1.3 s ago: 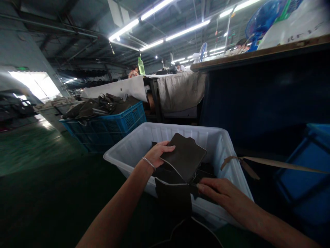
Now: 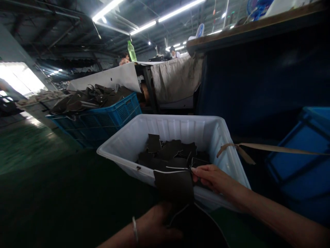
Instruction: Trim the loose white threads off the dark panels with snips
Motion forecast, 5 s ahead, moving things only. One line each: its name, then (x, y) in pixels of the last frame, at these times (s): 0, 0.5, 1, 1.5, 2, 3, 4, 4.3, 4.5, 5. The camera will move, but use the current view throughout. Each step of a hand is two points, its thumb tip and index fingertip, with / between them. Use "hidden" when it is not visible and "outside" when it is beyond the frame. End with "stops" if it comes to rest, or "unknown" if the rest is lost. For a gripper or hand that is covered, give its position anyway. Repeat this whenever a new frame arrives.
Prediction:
thread snips: (190, 169) (190, 164) (198, 172) (198, 170) (197, 169) (227, 143) (198, 167) stops
dark white-edged panel: (174, 187) (174, 187) (184, 166) (183, 161) (183, 159) hidden hidden hidden hidden hidden
dark white-edged panel: (196, 227) (198, 237) (185, 214) (201, 211) (203, 207) (222, 171) (202, 173) (199, 167) (196, 165) (205, 176)
dark white-edged panel: hidden hidden hidden hidden hidden (190, 210) (196, 206) (197, 204) (197, 204) (188, 203)
left hand: (178, 233)/(176, 208) (204, 220)/(204, 219) (191, 184)/(191, 176) (205, 186)/(203, 175) (206, 181)/(203, 172) (193, 185)/(197, 182) (201, 184)/(204, 180) (200, 182)/(197, 177) (197, 181)/(193, 178) (196, 185)/(198, 173)
right hand: (189, 167)/(195, 182) (192, 162)/(196, 175) (199, 162)/(203, 181) (197, 166)/(205, 185) (197, 166)/(198, 181) (220, 151)/(220, 155) (200, 165)/(204, 186) (198, 166)/(204, 183) (197, 166)/(203, 181) (199, 161)/(201, 176)

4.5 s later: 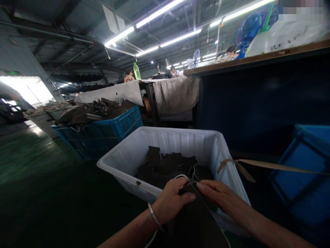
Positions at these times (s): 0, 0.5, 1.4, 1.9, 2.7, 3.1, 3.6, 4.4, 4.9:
thread snips: (195, 184) (197, 182) (221, 163) (194, 195) (191, 197) (192, 198) (202, 191) (212, 170) (199, 190)
dark white-edged panel: (195, 182) (203, 193) hidden hidden hidden hidden hidden hidden hidden
dark white-edged panel: (196, 223) (187, 223) (206, 199) (197, 191) (195, 186) (196, 183) hidden hidden hidden
dark white-edged panel: hidden hidden (172, 231) (184, 231) (187, 232) (187, 231) (190, 225) (188, 177) (189, 181)
dark white-edged panel: hidden hidden hidden hidden hidden hidden hidden (207, 238) (191, 225)
left hand: (196, 199)/(192, 195) (194, 203)/(197, 190) (188, 205)/(189, 200) (191, 204)/(190, 197) (196, 206)/(197, 197) (195, 206)/(198, 196) (193, 193)/(191, 180) (214, 212)/(215, 206) (197, 201)/(203, 193)
right hand: (195, 183)/(202, 199) (197, 178)/(200, 194) (214, 166)/(216, 170) (196, 190)/(199, 216) (194, 196)/(199, 214) (194, 196)/(200, 213) (192, 197)/(197, 203) (205, 172)/(213, 187) (202, 187)/(207, 208)

